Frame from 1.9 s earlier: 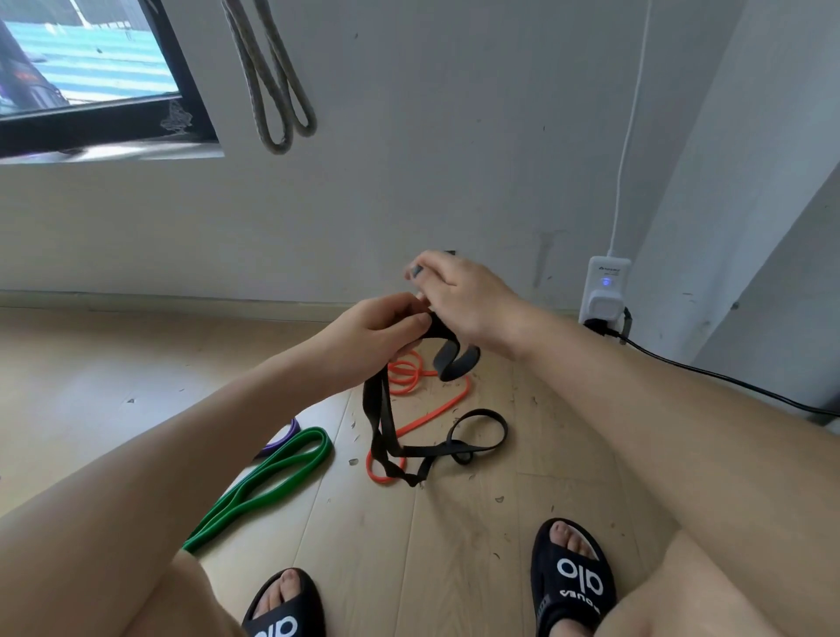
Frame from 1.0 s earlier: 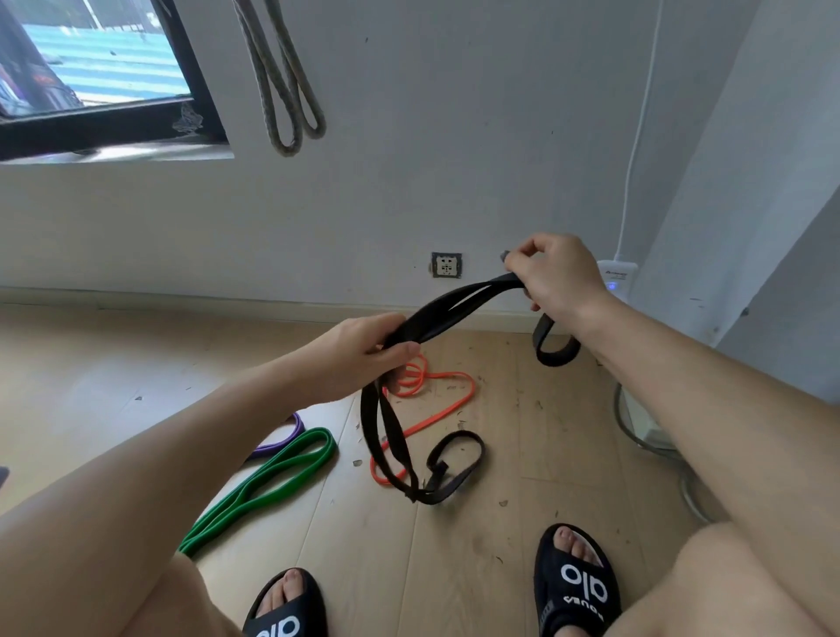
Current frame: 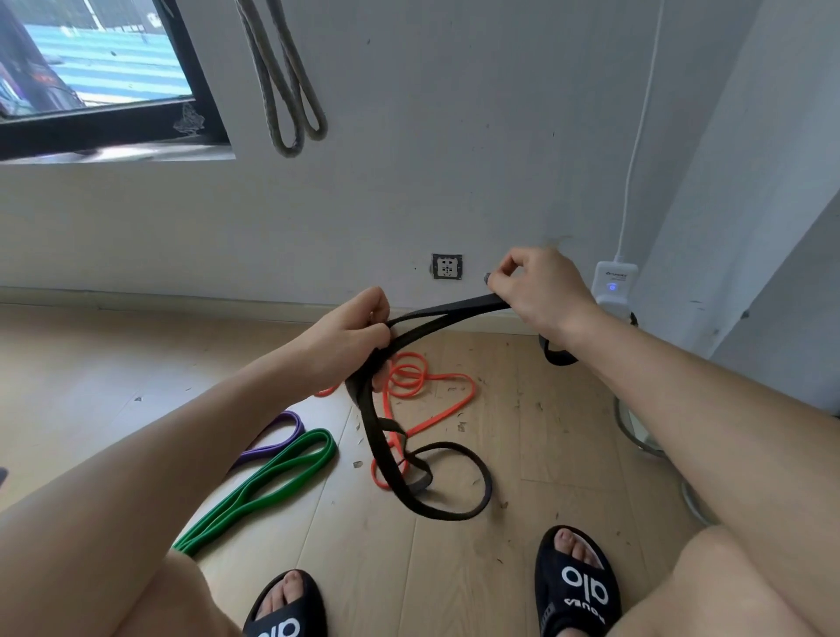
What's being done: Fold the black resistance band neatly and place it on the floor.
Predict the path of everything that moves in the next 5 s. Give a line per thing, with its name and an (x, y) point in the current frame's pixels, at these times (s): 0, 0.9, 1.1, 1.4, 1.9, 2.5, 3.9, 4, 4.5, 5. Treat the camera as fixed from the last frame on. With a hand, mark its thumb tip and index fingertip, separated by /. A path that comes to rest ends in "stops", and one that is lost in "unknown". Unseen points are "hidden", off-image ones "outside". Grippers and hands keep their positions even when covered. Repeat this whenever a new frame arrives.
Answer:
black resistance band: (367, 384) (396, 408) (381, 413) (362, 378) (388, 401) (389, 369) (374, 363) (394, 336) (408, 314) (430, 309)
left hand: (384, 339)/(379, 330) (422, 319)/(433, 334) (426, 313)/(428, 328) (405, 308)/(402, 358) (427, 338)/(418, 344) (426, 314)/(415, 324) (413, 325)/(398, 333) (419, 339)/(417, 339) (409, 339)/(384, 346) (394, 355)/(377, 358)
right hand: (490, 271)/(498, 286) (417, 291)/(419, 357) (404, 279)/(439, 339) (445, 246)/(484, 284) (413, 274)/(432, 333) (443, 269)/(434, 329) (410, 265)/(418, 318) (384, 285)/(418, 332) (415, 260)/(427, 316) (419, 278)/(451, 323)

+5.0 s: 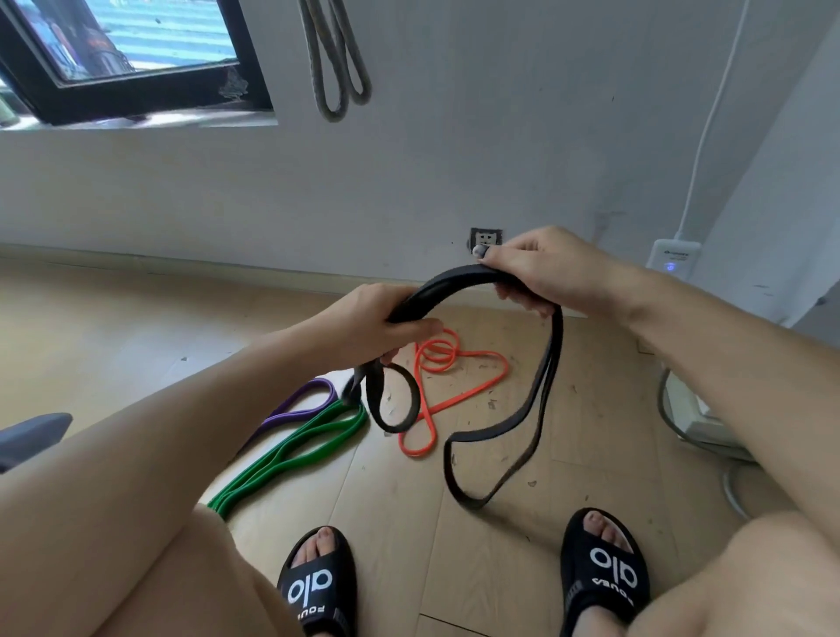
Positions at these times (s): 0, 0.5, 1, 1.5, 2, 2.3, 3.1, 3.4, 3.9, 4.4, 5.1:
black resistance band: (479, 278) (474, 307) (492, 291) (513, 330) (543, 348) (537, 348) (524, 344) (524, 356) (501, 401) (483, 350) (472, 333)
left hand: (438, 324)/(421, 327) (436, 299)/(405, 324) (416, 293)/(396, 334) (422, 325)/(413, 338) (338, 387)/(357, 365) (333, 315)/(333, 314) (316, 330)/(322, 325) (356, 389)/(346, 367) (461, 343)/(464, 338) (444, 354)/(436, 344) (396, 358)/(409, 339)
right hand: (470, 244)/(501, 293) (450, 283)/(475, 304) (468, 257)/(488, 283) (446, 293)/(453, 304) (493, 269)/(516, 275) (513, 277)/(524, 282) (515, 289)/(526, 289) (499, 291)/(521, 296) (446, 303)/(464, 325) (476, 342)/(475, 341) (479, 343)/(473, 327)

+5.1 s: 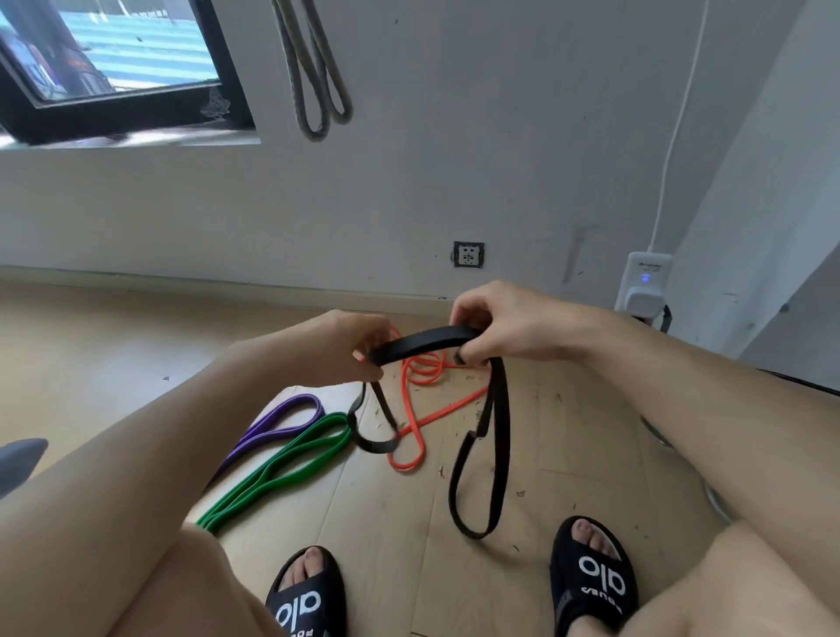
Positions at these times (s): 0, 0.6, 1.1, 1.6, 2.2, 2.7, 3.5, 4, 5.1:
black resistance band: (453, 348) (439, 387) (436, 351) (437, 351) (430, 392) (437, 386) (427, 365) (401, 358) (442, 345)
left hand: (380, 374)/(391, 355) (398, 338)/(395, 338) (428, 358)/(419, 348) (412, 360)/(415, 346) (425, 337)/(433, 329) (443, 326)/(443, 322) (421, 274)/(424, 274) (440, 256)/(422, 269) (300, 240)/(316, 262)
right hand: (460, 358)/(454, 342) (456, 359)/(446, 339) (438, 341)/(419, 321) (437, 341)/(427, 324) (442, 319)/(422, 284) (423, 296)/(412, 271) (384, 367)/(406, 307) (357, 357)/(392, 280) (459, 357)/(458, 360)

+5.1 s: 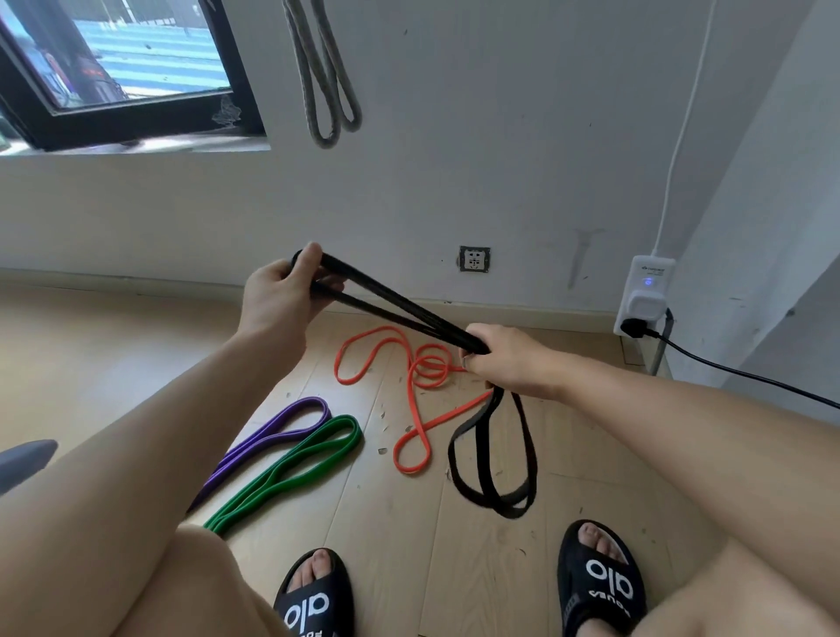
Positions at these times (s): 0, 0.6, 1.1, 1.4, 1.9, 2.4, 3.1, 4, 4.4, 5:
black resistance band: (453, 348) (505, 426) (456, 380) (462, 394) (433, 393) (416, 385) (418, 414) (486, 387) (533, 413) (547, 419)
left hand: (315, 245)/(329, 266) (423, 419)/(427, 357) (457, 377)/(450, 367) (449, 368)/(433, 369) (425, 377)/(410, 379) (420, 376)/(401, 388) (422, 372)/(409, 376) (462, 408)/(440, 398) (497, 421)/(486, 422) (515, 427)/(512, 412)
right hand: (469, 359)/(468, 363) (463, 384)/(456, 385) (470, 398)/(465, 375) (463, 394)/(451, 366) (454, 398)/(437, 373) (459, 400)/(442, 379) (396, 447)/(412, 390) (535, 399)/(524, 391) (568, 429)/(571, 431) (583, 439)/(596, 429)

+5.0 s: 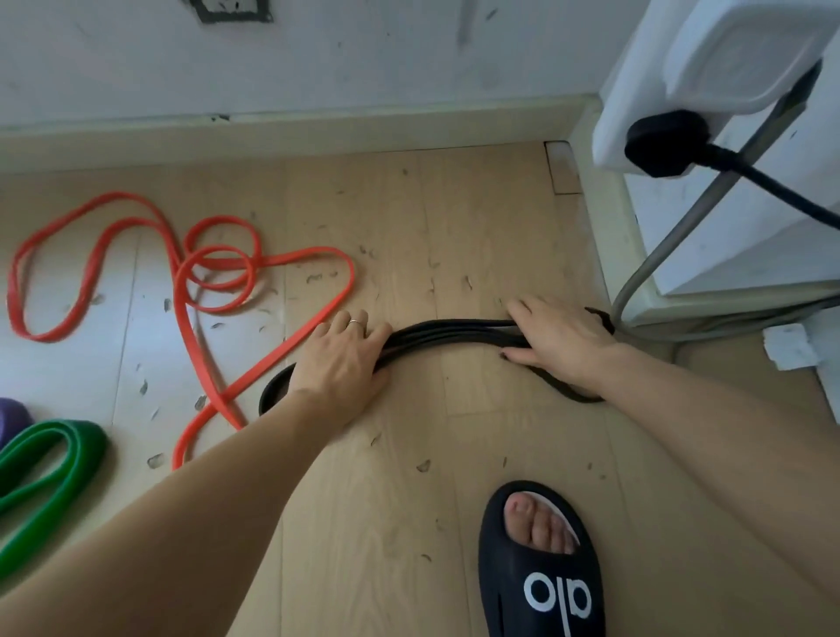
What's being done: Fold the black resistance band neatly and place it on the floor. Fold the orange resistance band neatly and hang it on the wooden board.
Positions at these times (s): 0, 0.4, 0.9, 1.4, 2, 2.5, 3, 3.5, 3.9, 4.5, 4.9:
orange resistance band: (203, 282) (203, 282) (203, 282) (186, 281) hidden hidden hidden hidden hidden hidden hidden
left hand: (392, 359)/(384, 329) (382, 371)/(374, 338) (285, 332)/(280, 315) (215, 302)/(212, 308) unknown
right hand: (501, 349)/(520, 329) (481, 357)/(493, 322) (375, 326)/(360, 303) (311, 323)/(294, 277) unknown

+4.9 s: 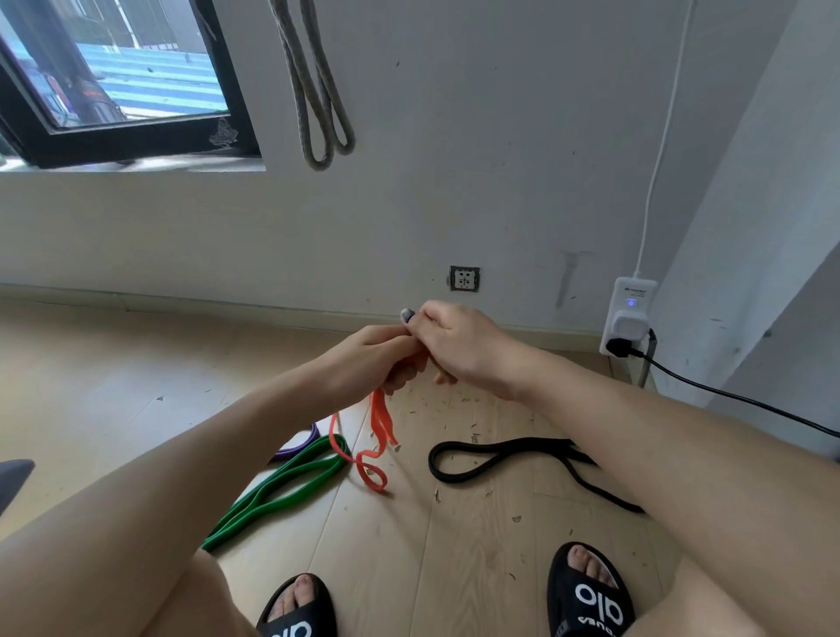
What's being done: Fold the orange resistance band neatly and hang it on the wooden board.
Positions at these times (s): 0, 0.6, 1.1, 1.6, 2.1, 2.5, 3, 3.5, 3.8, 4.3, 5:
orange resistance band: (381, 414) (388, 412) (407, 375) (394, 388) (391, 373) (420, 346) (428, 341) (431, 344) (429, 345) (420, 356) (432, 347)
left hand: (418, 338)/(422, 371) (423, 337)/(424, 373) (418, 343)/(420, 373) (431, 340)/(436, 368) (412, 326)/(411, 363) (407, 328)/(397, 370) (411, 332)/(393, 373) (414, 341)/(406, 378) (410, 353)/(402, 377) (408, 360)/(411, 374) (416, 350)/(421, 374)
right hand: (401, 309)/(413, 343) (424, 291)/(420, 339) (428, 302)/(447, 317) (414, 312)/(440, 351) (425, 304)/(442, 342) (446, 295)/(480, 333) (452, 290)/(487, 330) (425, 308)/(467, 341) (438, 311)/(478, 343) (406, 323)/(426, 366) (430, 311)/(466, 350)

